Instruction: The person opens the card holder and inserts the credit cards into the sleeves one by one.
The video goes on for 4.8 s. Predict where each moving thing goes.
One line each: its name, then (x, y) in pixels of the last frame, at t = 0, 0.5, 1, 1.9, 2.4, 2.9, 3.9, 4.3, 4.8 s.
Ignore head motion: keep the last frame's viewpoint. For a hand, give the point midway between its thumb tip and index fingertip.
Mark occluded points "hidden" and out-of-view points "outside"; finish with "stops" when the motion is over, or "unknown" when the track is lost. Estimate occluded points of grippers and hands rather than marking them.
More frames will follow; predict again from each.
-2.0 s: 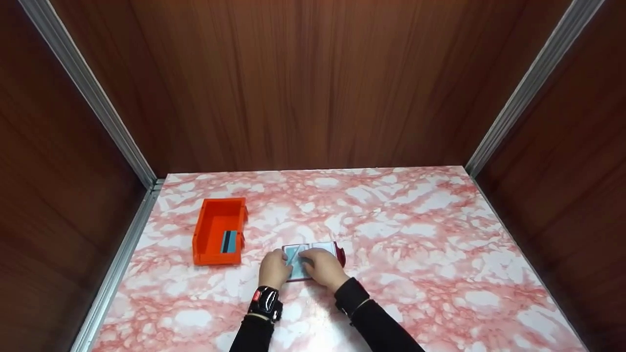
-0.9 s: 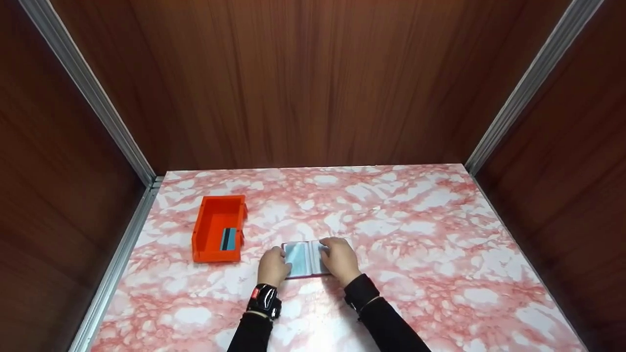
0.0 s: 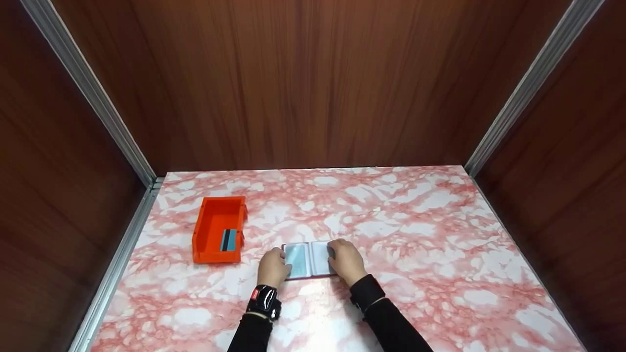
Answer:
left hand: (293, 259) (292, 259) (285, 246) (239, 222) (232, 230) (233, 235) (235, 237) (236, 236) (228, 231)

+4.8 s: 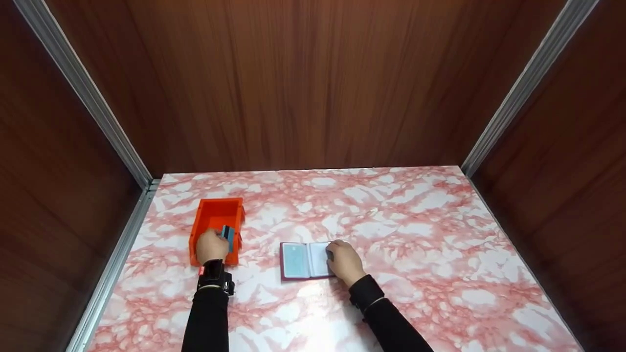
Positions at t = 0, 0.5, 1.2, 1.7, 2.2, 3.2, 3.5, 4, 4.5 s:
teal credit card with black stripe: (227, 237) (229, 234) (222, 230) (220, 216) (233, 213) (270, 222) (277, 225) (289, 231) (304, 236)
left hand: (226, 232) (231, 233) (220, 227) (218, 212) (231, 209) (266, 217) (274, 220) (285, 225) (300, 230)
right hand: (333, 252) (333, 252) (333, 252) (333, 252) (334, 252) (333, 251) (331, 249) (332, 235) (327, 227)

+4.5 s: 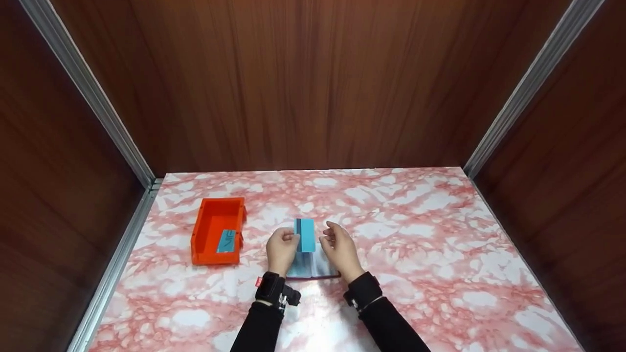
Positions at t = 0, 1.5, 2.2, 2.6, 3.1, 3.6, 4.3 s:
teal credit card with black stripe: (305, 236) (316, 241) (318, 249) (317, 253) (315, 256) stops
left hand: (301, 230) (307, 236) (290, 242) (288, 244) stops
right hand: (328, 227) (328, 232) (330, 239) (328, 243) (327, 246) (325, 247) (322, 248)

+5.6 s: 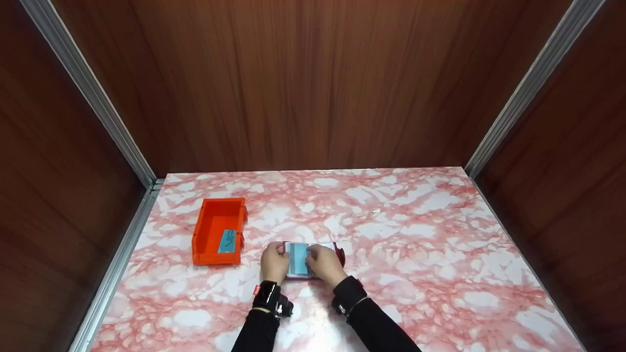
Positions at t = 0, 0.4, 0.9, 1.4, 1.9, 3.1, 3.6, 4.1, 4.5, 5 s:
right hand: (313, 250) (313, 250) (325, 244) (333, 242) (336, 244) (332, 247) (330, 251) (329, 251) (327, 252) (325, 254)

